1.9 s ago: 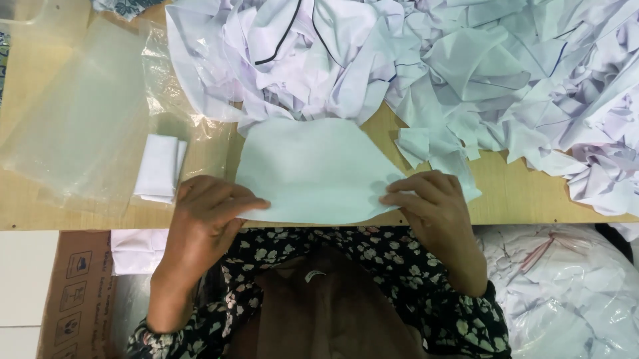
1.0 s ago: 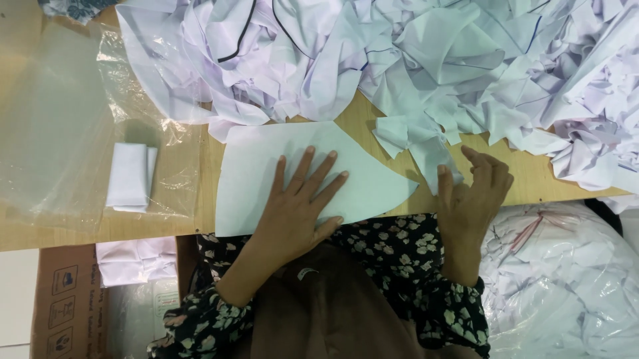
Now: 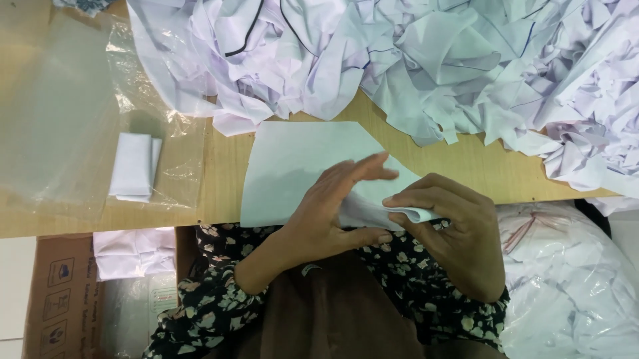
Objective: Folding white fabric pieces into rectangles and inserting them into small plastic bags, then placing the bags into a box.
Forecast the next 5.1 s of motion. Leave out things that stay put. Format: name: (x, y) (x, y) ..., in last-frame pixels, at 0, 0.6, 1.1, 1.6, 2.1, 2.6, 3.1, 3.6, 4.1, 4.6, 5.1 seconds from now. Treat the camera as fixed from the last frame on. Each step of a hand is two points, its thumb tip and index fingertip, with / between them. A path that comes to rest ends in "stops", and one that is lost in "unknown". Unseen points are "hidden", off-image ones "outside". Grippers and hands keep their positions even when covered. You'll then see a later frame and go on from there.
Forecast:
wide white fabric piece: (315, 170) (315, 170) (315, 170) (315, 170) (319, 173) (322, 189) (328, 190) (326, 192) (331, 192) (324, 189) (330, 181)
small white fabric strip: (389, 209) (352, 198) (322, 188) (317, 187) (318, 186) hidden hidden hidden hidden hidden hidden
left hand: (391, 237)/(385, 155) (305, 205)/(317, 199) (277, 185)/(271, 180) (265, 170)/(257, 154) (274, 134)/(273, 131) (269, 188)/(277, 193) (282, 215)/(274, 204) (318, 220)/(302, 171) (314, 226)/(292, 172) (313, 231)/(299, 182) (329, 224)/(307, 168)
right hand: (386, 215)/(387, 201) (405, 175)/(405, 169) (374, 179)/(377, 169) (371, 168)/(379, 158) (364, 137)/(367, 135) (375, 186)/(369, 187) (354, 214)/(361, 200) (310, 234)/(324, 176) (379, 206)/(391, 168) (370, 173)/(379, 171) (341, 180)/(353, 140)

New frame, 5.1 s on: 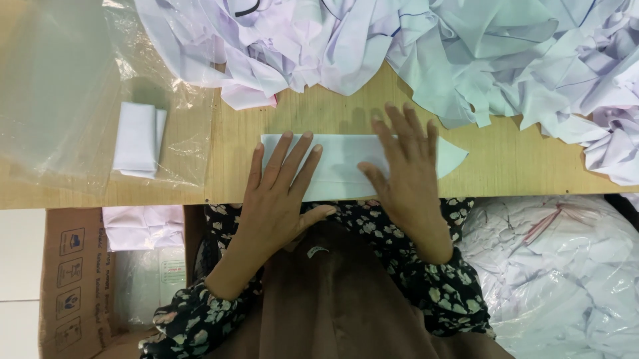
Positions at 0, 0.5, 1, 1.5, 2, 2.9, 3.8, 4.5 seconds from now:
wide white fabric piece: (347, 167) (348, 166) (355, 167) (349, 167) (344, 167) (318, 166) (317, 170) (324, 162)
left hand: (341, 209)/(320, 147) (343, 211)/(320, 143) (338, 220)/(338, 159) (376, 186)/(377, 152) (379, 188)/(383, 149) (354, 170)/(329, 111) (293, 151)/(298, 128) (295, 161)/(289, 135)
right hand: (356, 162)/(372, 118) (332, 201)/(351, 140) (357, 199)/(382, 143) (400, 143)/(424, 123) (393, 144)/(413, 132) (368, 150)/(352, 129) (347, 158)/(362, 137) (365, 136)/(363, 106)

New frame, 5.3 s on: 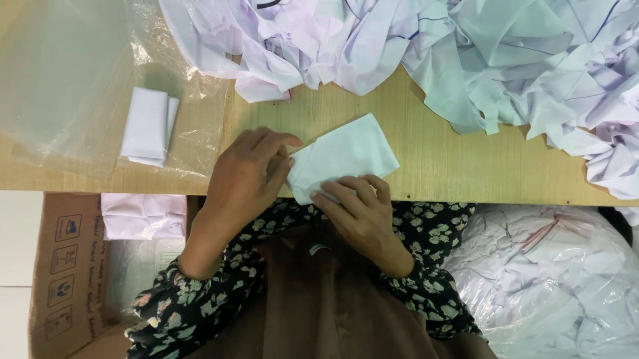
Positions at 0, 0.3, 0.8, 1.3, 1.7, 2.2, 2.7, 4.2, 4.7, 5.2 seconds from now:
wide white fabric piece: (342, 158) (353, 165) (368, 161) (374, 160) (373, 164) (382, 171) (379, 170) (346, 147) (331, 161) (259, 158)
left hand: (288, 156)/(298, 144) (298, 176)/(319, 181) (331, 171)/(337, 168) (345, 164)/(353, 138) (355, 201)/(351, 182) (361, 169)/(347, 166) (357, 161)/(354, 146) (362, 175)/(348, 137) (341, 168)/(340, 155) (268, 156)/(263, 146)
right hand: (315, 206)/(313, 196) (338, 206)/(338, 202) (379, 188)/(381, 180) (357, 194)/(367, 177) (366, 193)/(365, 189) (398, 166)/(399, 160) (388, 157)/(394, 147) (371, 191)/(379, 141) (356, 167)/(359, 151) (273, 172)/(285, 137)

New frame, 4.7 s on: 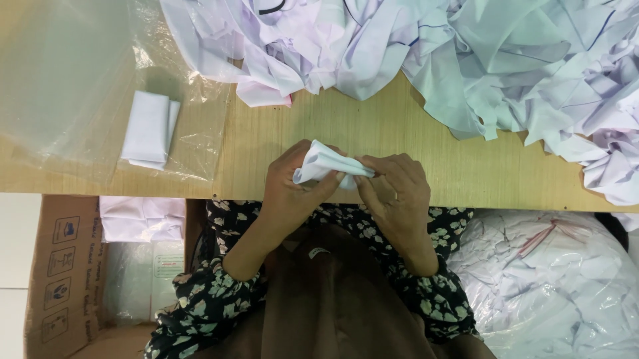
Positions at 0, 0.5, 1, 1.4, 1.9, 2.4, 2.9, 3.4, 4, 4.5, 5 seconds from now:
wide white fabric piece: (332, 166) (274, 159) (296, 111) (374, 99) (326, 146) (387, 138) (391, 171) (360, 172) (286, 171) (264, 166) (244, 161)
clear plastic bag with folded white fabric: (177, 94) (177, 94) (186, 97) (222, 122) (286, 156) (274, 146) (282, 147) (280, 143) (265, 151) (254, 156) (246, 156)
left hand: (342, 172)/(340, 159) (268, 160)/(264, 150) (244, 125)/(200, 91) (231, 153)/(234, 150) (283, 180)/(282, 176) (346, 192)/(332, 175) (347, 173)/(347, 172) (350, 179)/(349, 176) (334, 196)/(335, 187) (326, 206)/(328, 197) (279, 220)/(268, 190)
right hand: (356, 171)/(359, 155) (273, 175)/(287, 141) (297, 134)/(308, 107) (357, 130)/(369, 111) (331, 160)/(343, 136) (393, 159)/(410, 138) (402, 190)/(411, 167) (379, 182)/(385, 162) (332, 174)/(342, 167) (318, 186)/(320, 185) (298, 201)/(286, 199)

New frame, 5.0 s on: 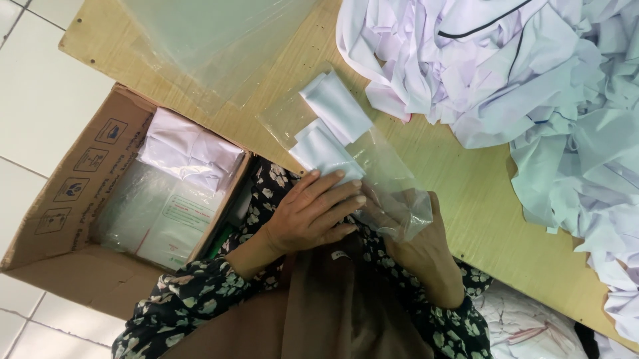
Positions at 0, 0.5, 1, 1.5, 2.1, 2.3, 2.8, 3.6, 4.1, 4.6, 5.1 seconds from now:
wide white fabric piece: (323, 153) (303, 129) (313, 134) (367, 162) (356, 169) (356, 169) (356, 169) (397, 216) (320, 134) (285, 76) (283, 75)
clear plastic bag with folded white fabric: (346, 155) (333, 138) (364, 155) (419, 167) (417, 171) (417, 171) (417, 171) (446, 191) (311, 79) (252, 20) (253, 35)
tapered white fabric piece: hidden hidden hidden hidden hidden hidden hidden hidden hidden (374, 32) (383, 88)
left hand: (360, 229)/(366, 198) (350, 220)/(357, 194) (386, 227)/(391, 187) (407, 181)/(426, 153) (432, 188)/(445, 150) (432, 190)/(445, 152) (423, 197)/(437, 159) (440, 191)/(434, 175) (310, 74)/(279, 32) (299, 64)/(290, 31) (396, 214)/(429, 155)
right hand: (377, 218)/(361, 209) (356, 198)/(356, 199) (391, 257)/(402, 199) (498, 210)/(561, 202) (429, 195)/(470, 156) (441, 190)/(481, 156) (452, 190)/(497, 166) (543, 205)/(621, 206) (330, 153)/(366, 99) (348, 105)/(365, 64) (404, 202)/(399, 193)

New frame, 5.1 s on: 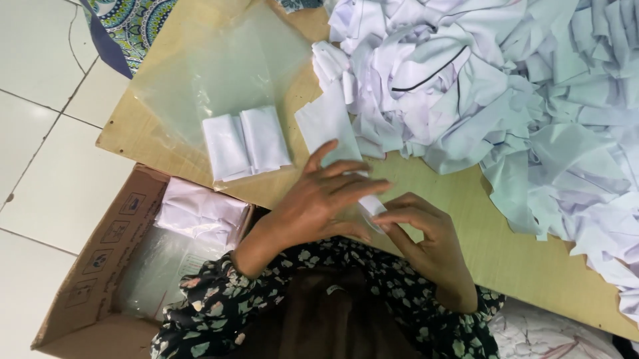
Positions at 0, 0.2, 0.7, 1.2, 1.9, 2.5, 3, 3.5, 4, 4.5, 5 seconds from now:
tapered white fabric piece: (334, 140) (354, 173) (482, 244) (448, 187) (416, 212) (428, 240) stops
white fabric piece with pink line: (377, 138) (377, 138) (377, 138) (377, 138) (377, 138) (403, 150) (421, 214) (416, 197) (395, 196) (404, 208) (401, 208)
left hand: (375, 237)/(388, 183) (403, 235)/(411, 224) (389, 226)/(392, 220) (374, 185)/(387, 197) (363, 208)/(363, 195) (360, 205)/(364, 194) (395, 231)/(411, 227) (379, 174)/(381, 175) (376, 186)/(360, 158) (336, 197)/(336, 163) (329, 199)/(338, 176)
right hand: (378, 225)/(372, 219) (418, 247)/(412, 241) (535, 261)/(550, 257) (500, 213)/(499, 219) (443, 215)/(439, 203) (392, 182)/(395, 161) (462, 254)/(468, 261) (508, 252)/(515, 236) (463, 228)/(471, 209) (472, 221)/(476, 208) (465, 228)/(474, 211)

